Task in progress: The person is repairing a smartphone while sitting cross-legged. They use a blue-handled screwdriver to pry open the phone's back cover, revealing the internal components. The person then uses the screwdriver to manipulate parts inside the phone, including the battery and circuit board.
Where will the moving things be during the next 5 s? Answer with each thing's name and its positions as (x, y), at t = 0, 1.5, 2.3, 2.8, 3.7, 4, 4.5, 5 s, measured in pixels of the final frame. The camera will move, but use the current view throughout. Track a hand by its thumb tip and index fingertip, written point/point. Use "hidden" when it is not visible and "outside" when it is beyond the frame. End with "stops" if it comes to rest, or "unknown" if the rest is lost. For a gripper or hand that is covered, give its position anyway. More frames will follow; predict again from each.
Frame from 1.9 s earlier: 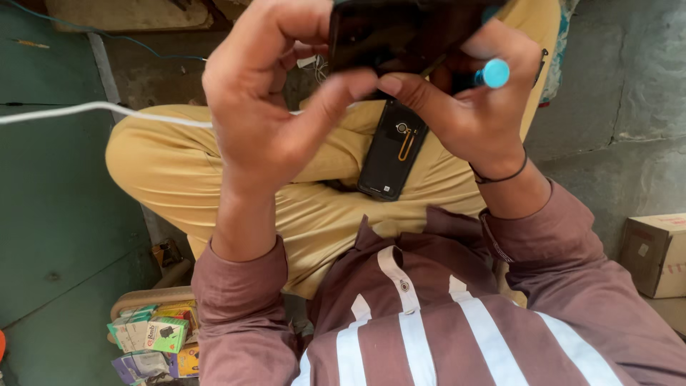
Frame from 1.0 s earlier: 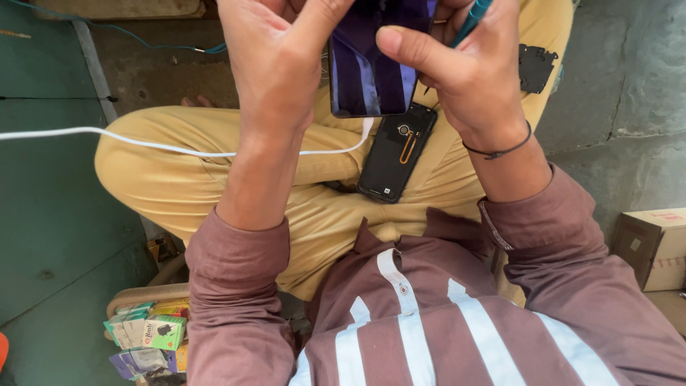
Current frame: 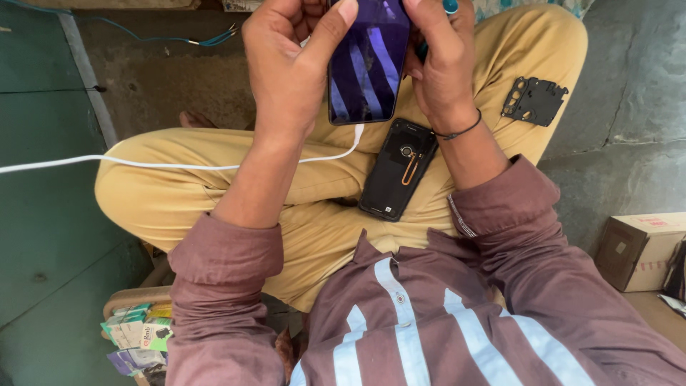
smartphone with cracked screen and open back: (367, 54) (359, 23) (360, 15) (419, 69) (430, 71) (431, 71) (429, 67) (337, 42)
blue-handled screwdriver: (437, 21) (442, 31) (451, 34) hidden hidden hidden hidden (445, 54)
white charging cable: (177, 167) (171, 151) (143, 99) hidden hidden hidden hidden (184, 132)
left hand: (349, 2)/(344, 2) (370, 26)/outside (391, 40)/outside (377, 38)/(394, 17) (400, 94)/(412, 78) (399, 92)/(409, 80) (396, 84)/(407, 74) outside
right hand: outside/(408, 21) (388, 16)/(391, 34) (396, 7)/(395, 8) (382, 35)/(414, 9) (409, 48)/(438, 25) (407, 46)/(433, 21) (389, 18)/(416, 3) (366, 60)/(385, 29)

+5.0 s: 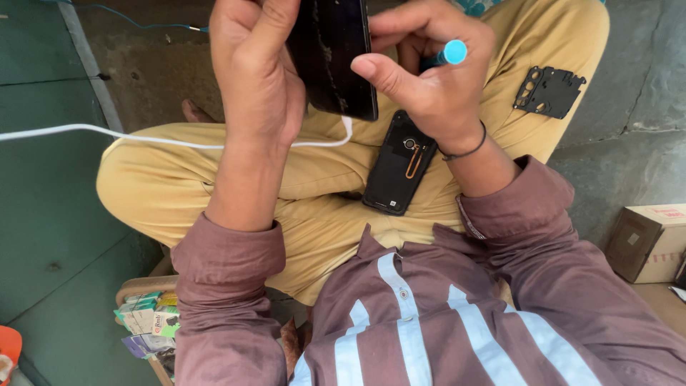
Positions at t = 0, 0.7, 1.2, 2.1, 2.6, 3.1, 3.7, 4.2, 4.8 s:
smartphone with cracked screen and open back: (330, 45) (332, 80) (336, 85) (344, 83) (352, 82) (350, 79) (355, 79) stops
blue-handled screwdriver: (443, 56) (461, 38) (465, 39) (426, 24) (422, 23) (424, 25) hidden hidden hidden
white charging cable: (177, 143) (175, 166) (175, 166) (163, 152) (169, 153) (173, 150) stops
left hand: outside/(292, 2) (339, 24)/(330, 22) (348, 31)/(336, 24) (359, 12)/(349, 15) (364, 19)/(343, 18) (362, 17)/(353, 14) (368, 9)/(348, 15) (368, 21)/(348, 19) (370, 23)/(352, 20)
right hand: (361, 62)/(380, 29) (375, 61)/(382, 45) (380, 59)/(389, 47) (369, 32)/(375, 24) (382, 36)/(384, 27) (377, 32)/(378, 26) (389, 35)/(398, 31) (389, 40)/(393, 34) (382, 38)/(387, 30)

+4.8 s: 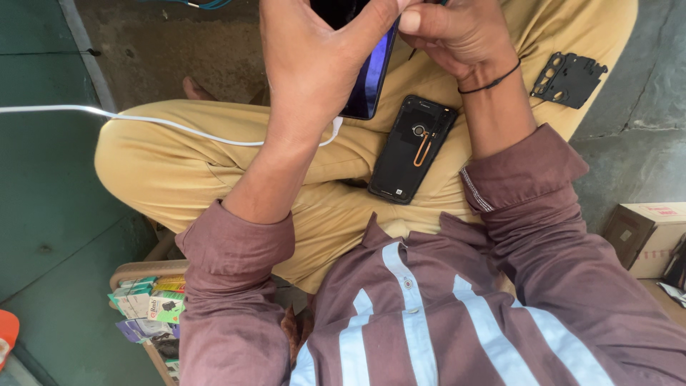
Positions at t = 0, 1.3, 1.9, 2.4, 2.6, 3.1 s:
right hand: (400, 13)/(406, 5) (405, 16)/(407, 8) (406, 16)/(408, 8) (409, 18)/(410, 10) (408, 18)/(413, 13) (406, 16)/(419, 21)

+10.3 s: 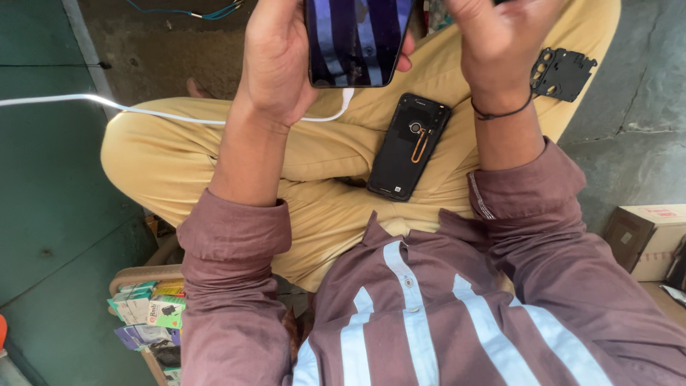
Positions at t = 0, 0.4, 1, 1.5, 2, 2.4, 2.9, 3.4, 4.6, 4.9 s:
smartphone with cracked screen and open back: (356, 32) (351, 35) (344, 34) (336, 38) (337, 34) (340, 32) (339, 32) (341, 31) (344, 33) (348, 46)
blue-handled screwdriver: hidden (453, 100) (403, 131) (383, 132) (372, 147) (369, 150) (365, 152) (369, 151) (371, 148) (418, 111)
white charging cable: (171, 117) (168, 136) (163, 145) (165, 148) (167, 144) (166, 145) (166, 146) (167, 148) (167, 146) (175, 150)
left hand: outside/(385, 8) outside outside outside outside outside outside outside outside outside

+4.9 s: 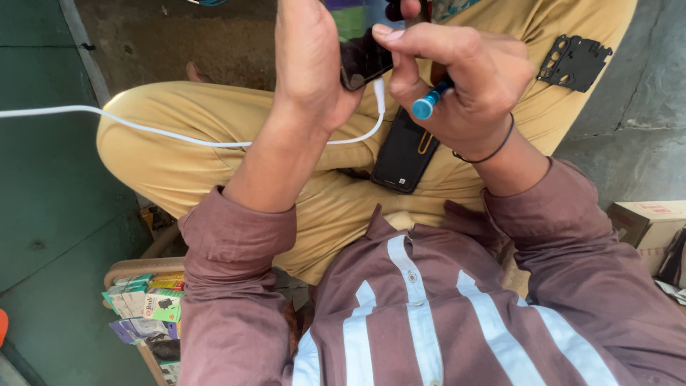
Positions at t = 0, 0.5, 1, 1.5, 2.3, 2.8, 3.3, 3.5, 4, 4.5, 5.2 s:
smartphone with cracked screen and open back: (359, 32) (362, 32) (365, 30) (369, 34) (371, 39) (373, 43) (401, 45) (410, 43) (440, 36) (451, 23) (448, 35)
blue-handled screwdriver: (431, 101) (419, 114) (407, 138) (404, 162) (413, 156) (436, 145) hidden hidden hidden (653, 94) (614, 112)
white charging cable: (177, 137) (177, 139) (181, 142) (183, 144) (182, 147) (181, 149) (187, 137) (188, 135) (187, 128) (184, 128) (174, 136)
left hand: outside outside outside outside outside outside outside/(450, 26) outside/(456, 34) outside/(467, 36) (384, 44)/(468, 56) (402, 37)/(464, 50)
right hand: (394, 50)/(395, 36) (378, 91)/(398, 72) (366, 98)/(414, 94) (381, 90)/(409, 104) (391, 97)/(388, 73) (410, 84)/(405, 67) outside/(588, 18) outside/(605, 21) outside (536, 12)/outside (520, 8)/outside

